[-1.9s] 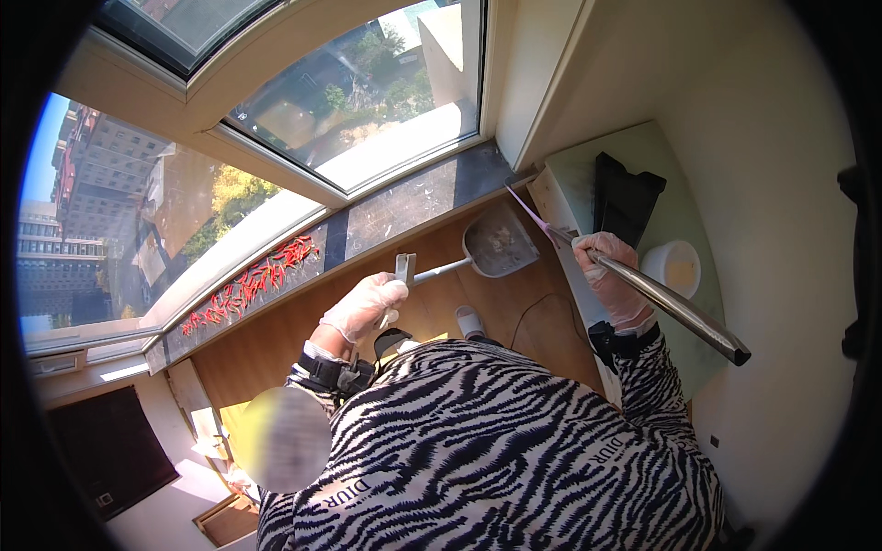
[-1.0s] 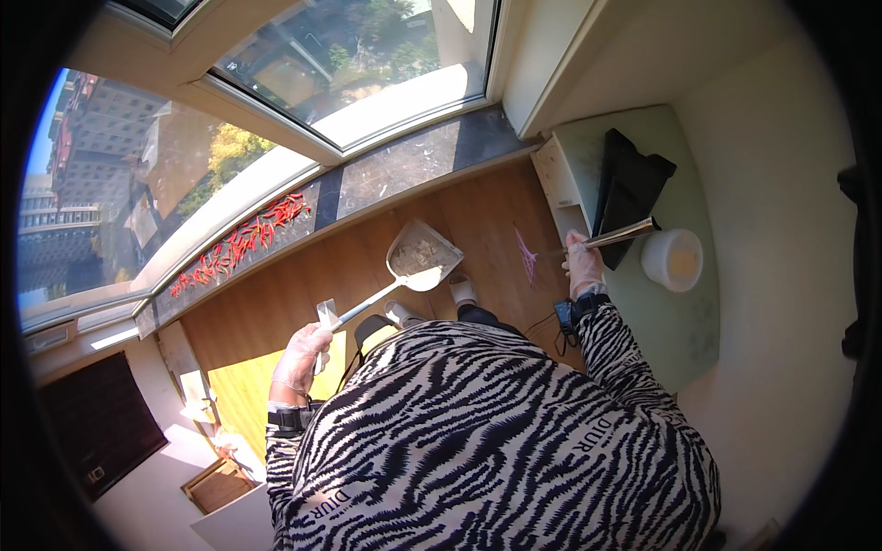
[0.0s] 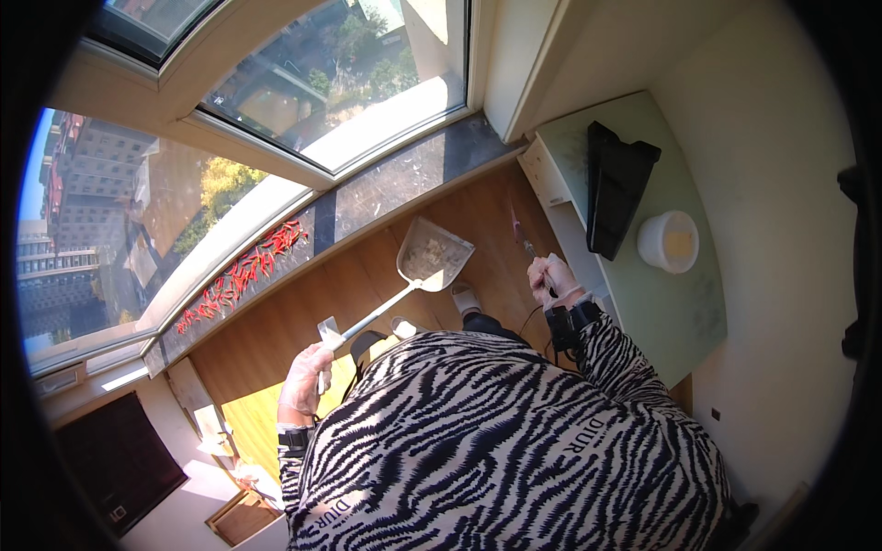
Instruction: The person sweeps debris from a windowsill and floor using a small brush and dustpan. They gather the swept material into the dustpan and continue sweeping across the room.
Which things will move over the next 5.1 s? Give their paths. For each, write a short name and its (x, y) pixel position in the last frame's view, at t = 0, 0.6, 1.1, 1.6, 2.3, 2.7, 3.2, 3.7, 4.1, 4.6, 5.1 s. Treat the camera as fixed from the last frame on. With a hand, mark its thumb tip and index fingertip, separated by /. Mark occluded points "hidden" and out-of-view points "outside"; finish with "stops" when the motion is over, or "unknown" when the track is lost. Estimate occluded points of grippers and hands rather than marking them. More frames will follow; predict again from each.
gray long-handled dustpan: (433, 256) (357, 251) (336, 245) (401, 258) (330, 241) (329, 243) (318, 260) (332, 255) (333, 258) (354, 246) (332, 252)
pink broom with metal handle: (532, 253) (484, 212) (461, 218) (507, 247) (404, 265) (392, 264) (384, 292) (416, 257) (421, 256) (467, 252) (442, 267)
left hand: (332, 353)/(334, 350) (272, 340)/(276, 338) (259, 325)/(259, 328) (315, 325)/(315, 325) (296, 268)/(296, 273) (291, 281)/(291, 285) (283, 303)/(288, 304) (284, 309)/(290, 307) (285, 312)/(290, 309) (294, 309)/(299, 304) (280, 312)/(285, 309)
right hand: (534, 263)/(544, 265) (456, 235)/(464, 235) (454, 232)/(452, 237) (501, 270)/(500, 277) (407, 298)/(411, 301) (404, 289)/(408, 288) (402, 317)/(405, 320) (427, 278)/(426, 281) (435, 280)/(435, 283) (474, 265)/(472, 270) (455, 293)/(458, 286)

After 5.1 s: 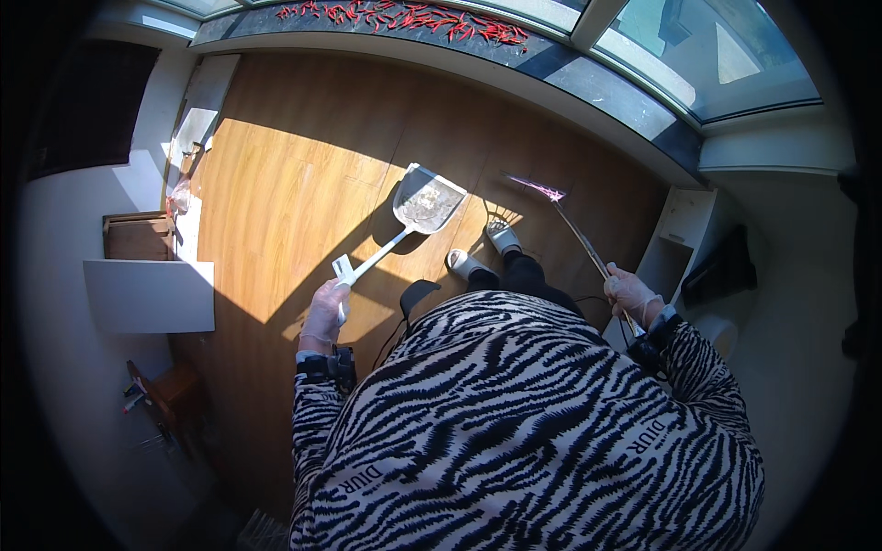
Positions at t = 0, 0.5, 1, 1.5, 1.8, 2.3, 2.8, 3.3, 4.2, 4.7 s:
gray long-handled dustpan: (427, 202) (431, 204) (426, 206) (403, 227) (375, 239) (325, 269) (308, 291) (254, 275) (209, 195) (195, 154)
pink broom with metal handle: (586, 248) (551, 266) (552, 250) (513, 242) (465, 246) (478, 256) (525, 192) (408, 182) (284, 59) (263, 56)
left hand: (346, 287)/(351, 281) (342, 291)/(345, 290) (338, 294)/(340, 295) (328, 302)/(328, 305) (309, 309)/(308, 314) (290, 350)/(287, 359) (306, 374)/(307, 382) (258, 348)/(257, 353) (193, 279)/(190, 283) (168, 223)/(164, 226)
right hand: (602, 286)/(599, 275) (575, 299)/(575, 296) (573, 287)/(568, 283) (553, 306)/(556, 282) (528, 327)/(528, 295) (522, 324)/(533, 294) (538, 236)/(547, 237) (443, 191)/(442, 202) (301, 62)/(300, 62) (270, 60)/(268, 60)

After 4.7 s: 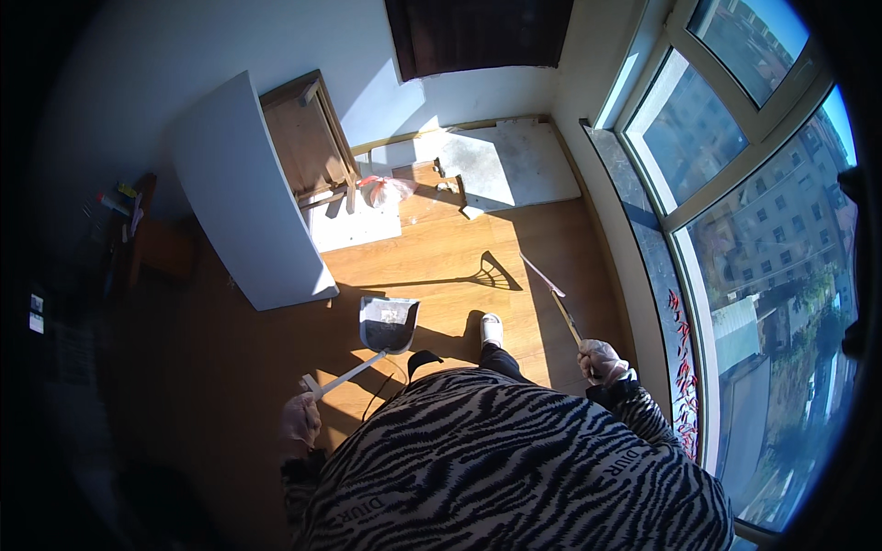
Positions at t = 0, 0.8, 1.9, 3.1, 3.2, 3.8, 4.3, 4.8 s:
gray long-handled dustpan: (387, 325) (397, 237) (391, 220) (393, 219) (391, 216) (395, 223) stops
pink broom with metal handle: (571, 325) (522, 231) (501, 204) (511, 214) (511, 211) (482, 171) (487, 181) (486, 194)
left hand: (309, 396)/(305, 402) (310, 320)/(309, 328) (314, 293)/(310, 298) (302, 281)/(302, 286) (304, 281)/(298, 286) (316, 294)/(313, 298) (323, 302)/(321, 306) (324, 302)/(323, 305)
right hand: (577, 347)/(580, 356) (524, 271)/(530, 270) (514, 245)/(518, 243) (540, 251)/(545, 243) (543, 252)/(548, 242) (494, 208)/(499, 203) (502, 209)/(506, 209) (512, 221)/(512, 212)

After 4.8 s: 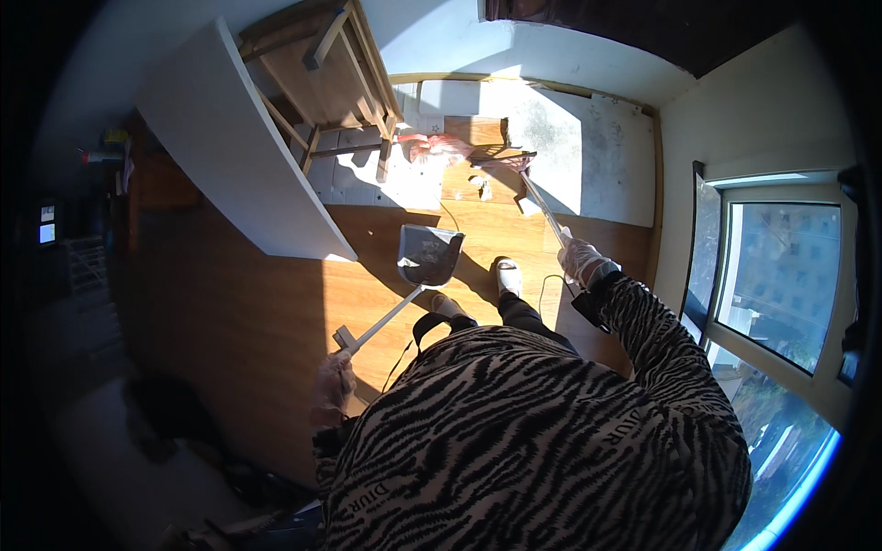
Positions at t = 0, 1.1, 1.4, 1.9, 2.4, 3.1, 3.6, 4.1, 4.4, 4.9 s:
gray long-handled dustpan: (429, 258) (436, 254) (437, 254) (436, 255) (435, 262) (443, 256) (432, 272) (430, 282) (442, 278) (446, 272)
pink broom with metal handle: (546, 212) (537, 228) (530, 248) (544, 224) (549, 197) (541, 237) (528, 263) (518, 269) (536, 271) (514, 306)
crumpled white paper scraps: (480, 186) (480, 186) (480, 216) (478, 221) (478, 221) (478, 221) (478, 221) (478, 221) (478, 221) (442, 256)
left hand: (344, 353)/(343, 359) (362, 332)/(359, 337) (362, 324)/(359, 331) (361, 330)/(356, 337) (357, 339)/(353, 344) (361, 335)/(357, 340) (357, 332)/(354, 336) (366, 329)/(364, 331) (381, 315)/(378, 320) (399, 298)/(400, 304)
right hand: (562, 259)/(565, 247) (556, 258)/(551, 258) (562, 287)/(555, 288) (557, 269)/(553, 260) (588, 253)/(586, 237) (579, 290)/(579, 277) (558, 315)/(564, 304) (547, 313)/(549, 300) (549, 314)/(549, 317) (536, 343)/(538, 329)

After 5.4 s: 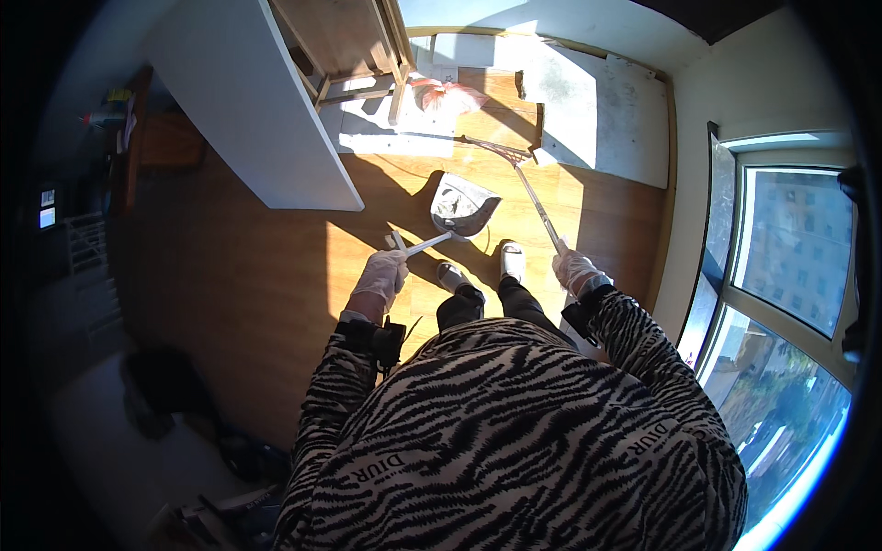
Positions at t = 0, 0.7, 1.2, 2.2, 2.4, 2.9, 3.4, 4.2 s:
gray long-handled dustpan: (463, 207) (450, 216) (429, 234) (428, 231) (431, 236) (435, 253) (426, 271) (403, 299)
pink broom with metal handle: (540, 211) (516, 210) (552, 232) (517, 249) (514, 210) (544, 246) (513, 296) (490, 306)
crumpled white paper scraps: (452, 204) (444, 209) (422, 230) (428, 229) (425, 233) (428, 247) (423, 263) (411, 282)
left hand: (401, 252)/(402, 259) (389, 277)/(388, 283) (366, 290)/(365, 293) (362, 291)/(366, 290) (366, 303)/(368, 304) (372, 325)/(371, 325) (385, 325)/(384, 327) (379, 357)/(380, 358)
right hand: (554, 266)/(548, 247) (549, 254)/(550, 236) (593, 275)/(594, 264) (552, 297)/(554, 276) (546, 257)/(552, 236) (579, 287)/(579, 277) (561, 330)/(555, 312) (531, 338)/(532, 326)

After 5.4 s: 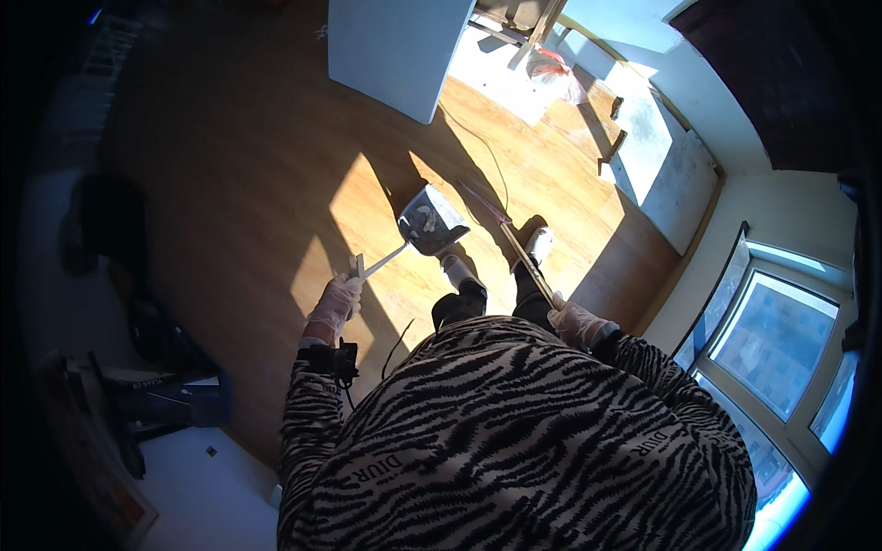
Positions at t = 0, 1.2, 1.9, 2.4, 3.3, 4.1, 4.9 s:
gray long-handled dustpan: (430, 222) (337, 229) (279, 245) (250, 210) (188, 180) (186, 164) (175, 110)
pink broom with metal handle: (529, 264) (485, 171) (383, 139) (328, 92) (293, 80) (220, 65) (242, 42)
crumpled white paper scraps: (427, 219) (331, 230) (276, 247) (248, 214) (185, 181) (185, 164) (174, 109)
left hand: (363, 280)/(362, 281) (332, 329)/(337, 337) (290, 292)/(294, 297) (259, 271)/(264, 269) (184, 258)/(186, 263) (148, 261)/(148, 266) (123, 194)/(122, 199)
right hand: (546, 304)/(545, 304) (551, 180)/(556, 189) (386, 138)/(398, 141) (337, 102)/(349, 102) (326, 75)/(340, 76) (233, 64)/(235, 64) (254, 50)/(258, 45)

